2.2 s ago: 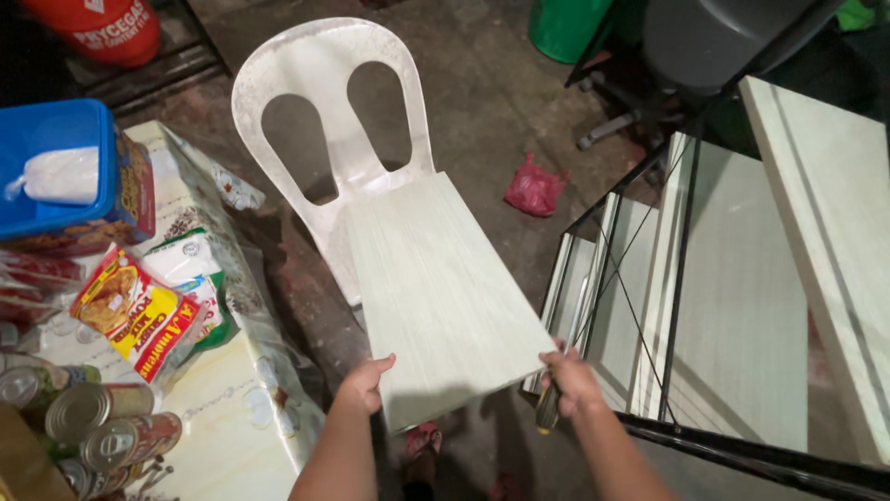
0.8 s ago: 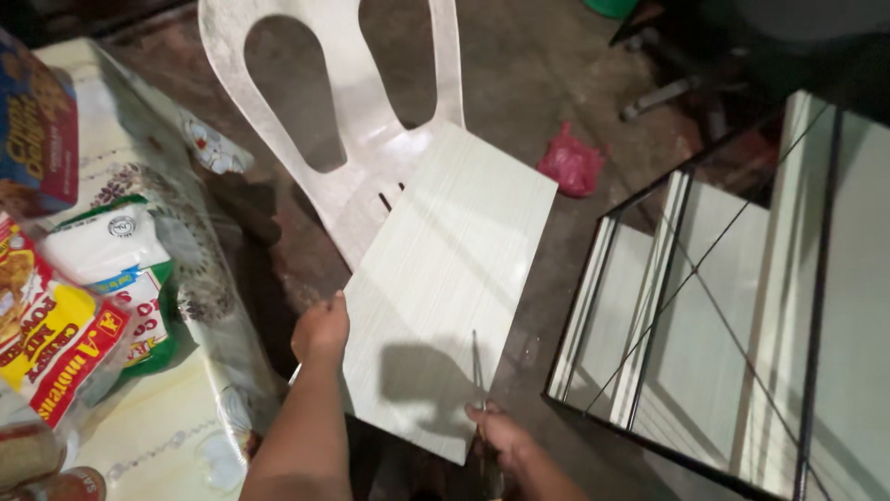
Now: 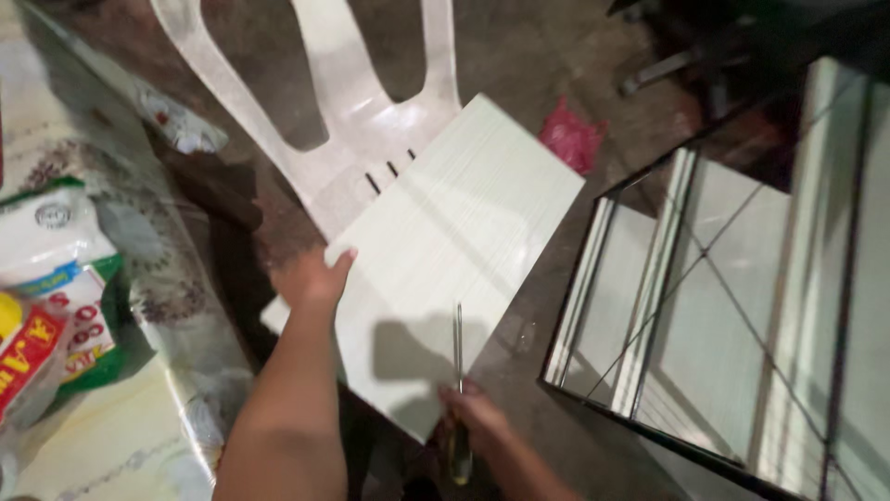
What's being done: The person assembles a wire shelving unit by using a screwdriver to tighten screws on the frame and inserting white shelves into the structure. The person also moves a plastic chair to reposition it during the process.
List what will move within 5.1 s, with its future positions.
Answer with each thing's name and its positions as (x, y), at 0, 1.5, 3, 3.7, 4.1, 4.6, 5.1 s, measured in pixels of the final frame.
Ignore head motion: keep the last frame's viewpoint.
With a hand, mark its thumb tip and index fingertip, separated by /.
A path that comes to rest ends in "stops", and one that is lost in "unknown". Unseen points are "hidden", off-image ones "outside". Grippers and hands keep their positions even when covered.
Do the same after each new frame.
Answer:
white wooden shelf board: (434, 264) (409, 221) (390, 251) stops
yellow and black screwdriver: (459, 397) (449, 308) (554, 465) outside outside outside outside
left hand: (352, 253)/(324, 253) (340, 298)/(296, 301) (484, 413)/(473, 387) outside outside outside outside
right hand: (441, 388)/(442, 389) (437, 293)/(433, 300) (538, 463)/(528, 427) outside outside outside outside

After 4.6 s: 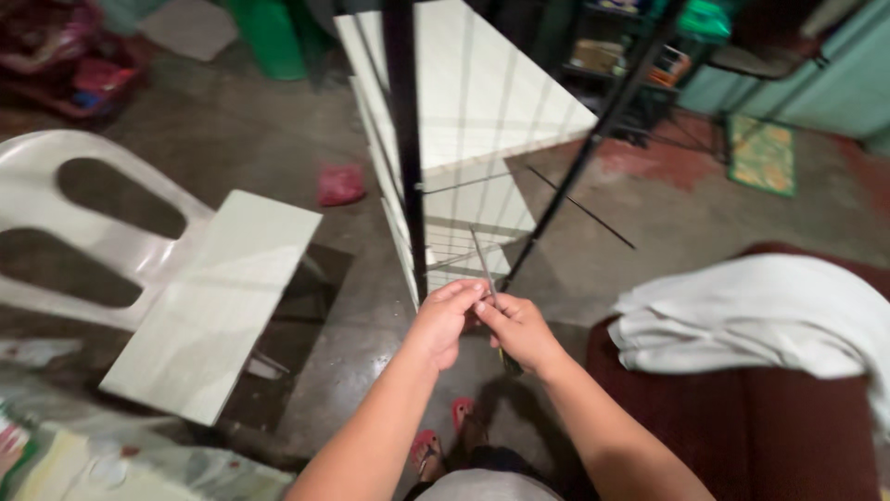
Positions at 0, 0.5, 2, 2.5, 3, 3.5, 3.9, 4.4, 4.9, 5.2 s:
yellow and black screwdriver: (494, 296) (615, 272) (721, 180) (708, 187) (662, 181) (613, 185) (584, 187) (581, 204) (584, 159) (606, 125)
thin black metal rod: (581, 206) (581, 206) (581, 206) (581, 206) (581, 206) (581, 206) (581, 206) (557, 195) (559, 149) (575, 113)
left hand: (478, 288)/(486, 288) (580, 257)/(587, 260) (662, 191)/(663, 196) (641, 197)/(638, 201) (609, 180)/(605, 185) (583, 173)/(579, 181) (562, 166)/(560, 174) (541, 162)/(538, 169) (560, 141)/(552, 152) (592, 104)/(588, 108)
right hand: (479, 307)/(472, 315) (596, 268)/(587, 275) (705, 173)/(702, 181) (695, 181)/(691, 187) (653, 178)/(649, 181) (608, 183)/(608, 188) (582, 188)/(581, 191) (582, 204)/(582, 207) (583, 163)/(584, 163) (601, 129)/(603, 129)

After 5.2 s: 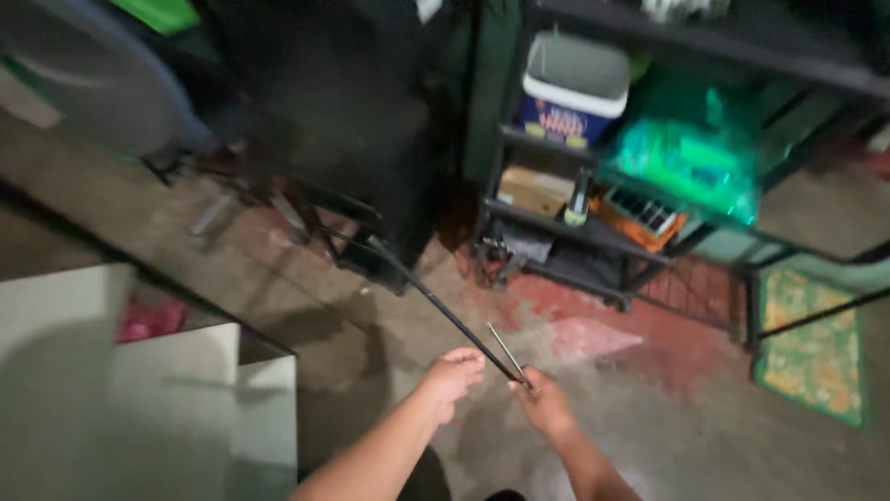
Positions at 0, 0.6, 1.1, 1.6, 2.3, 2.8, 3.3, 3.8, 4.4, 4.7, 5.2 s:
yellow and black screwdriver: (523, 376) (461, 388) (360, 438) outside outside outside outside outside outside outside outside
thin black metal rod: (476, 341) (391, 345) (247, 402) outside outside outside hidden hidden outside outside outside
left hand: (483, 361)/(483, 357) (414, 377)/(420, 369) (284, 473)/(283, 438) outside outside outside unknown
right hand: (511, 384)/(517, 381) (443, 406)/(450, 393) (340, 471)/(335, 453) outside outside outside outside outside outside outside outside

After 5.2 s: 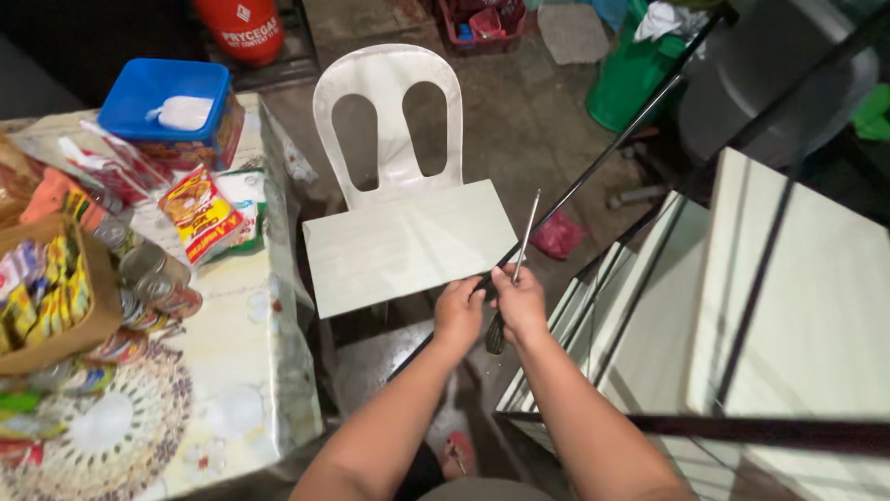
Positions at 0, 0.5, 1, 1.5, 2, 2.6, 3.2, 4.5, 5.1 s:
yellow and black screwdriver: (515, 278) (495, 236) (455, 206) (450, 211) (454, 206) (485, 236) (539, 281) (572, 426) outside
thin black metal rod: (528, 237) (470, 190) (414, 182) (403, 193) (410, 182) stops
left hand: (481, 291)/(479, 277) (443, 225)/(443, 218) (400, 205)/(402, 204) (383, 213)/(388, 215) (405, 211)/(408, 206) (483, 213)/(491, 225) (551, 251)/(557, 263) (589, 384)/(597, 399) (627, 446)/(637, 453)
right hand: (495, 269)/(497, 269) (485, 225)/(482, 232) (447, 199)/(444, 208) (442, 204)/(439, 212) (447, 198)/(443, 206) (479, 225)/(473, 234) (526, 282)/(527, 274) (566, 469)/(582, 431) outside

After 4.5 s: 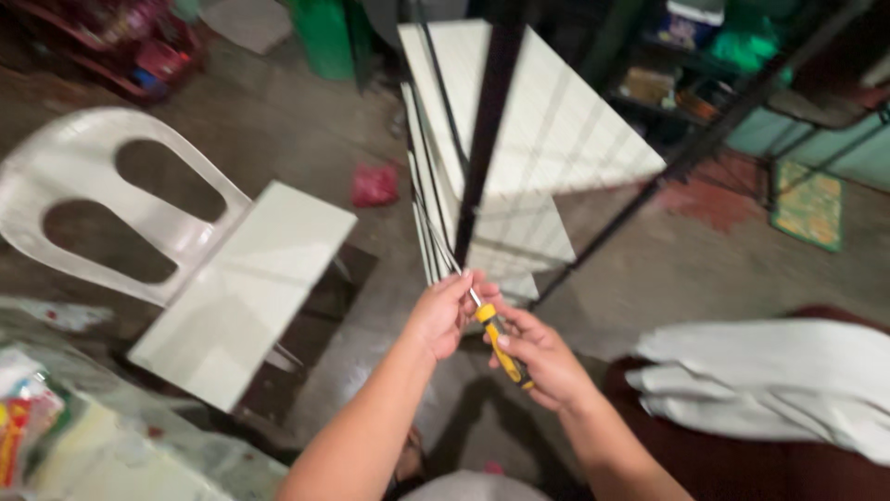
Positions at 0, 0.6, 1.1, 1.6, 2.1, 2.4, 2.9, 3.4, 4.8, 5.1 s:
yellow and black screwdriver: (483, 310) (553, 326) (541, 318) (531, 323) (528, 325) (526, 323) (523, 324) (515, 328) (506, 330) (505, 329)
left hand: (468, 274)/(482, 278) (520, 287)/(531, 284) (524, 277)/(532, 274) (515, 279)/(524, 271) (512, 280)/(520, 271) (510, 279)/(521, 269) (486, 263)/(493, 269) (451, 160)/(464, 169) (453, 171)/(457, 177) (456, 168)/(461, 176)
right hand: (500, 339)/(490, 307) (577, 364)/(564, 329) (565, 361)/(552, 325) (550, 369)/(542, 328) (542, 366)/(536, 326) (535, 368)/(535, 325) (556, 360)/(532, 330) (548, 364)/(524, 333) (507, 375)/(521, 323) (498, 392)/(511, 328)

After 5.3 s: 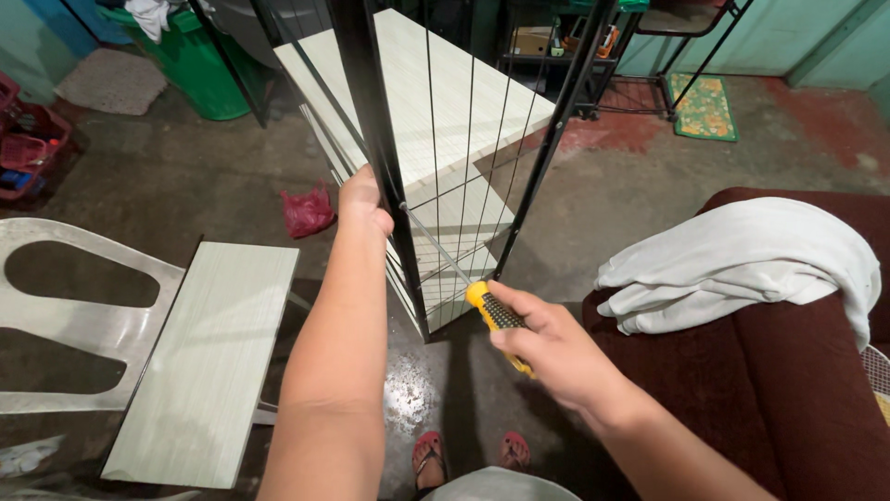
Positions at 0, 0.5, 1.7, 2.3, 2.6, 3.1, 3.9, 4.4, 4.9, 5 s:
yellow and black screwdriver: (474, 291) (481, 285) (483, 285) (488, 291) (480, 291) (480, 294) (490, 281) (484, 290) stops
right hand: (497, 335)/(486, 289) (513, 317)/(496, 291) (495, 355)/(495, 298) (508, 329)/(502, 300) (508, 340)/(489, 292) (497, 355)/(500, 302) (524, 309)/(509, 289) (503, 337)/(506, 299) (515, 329)/(502, 297) (508, 338)/(499, 301)

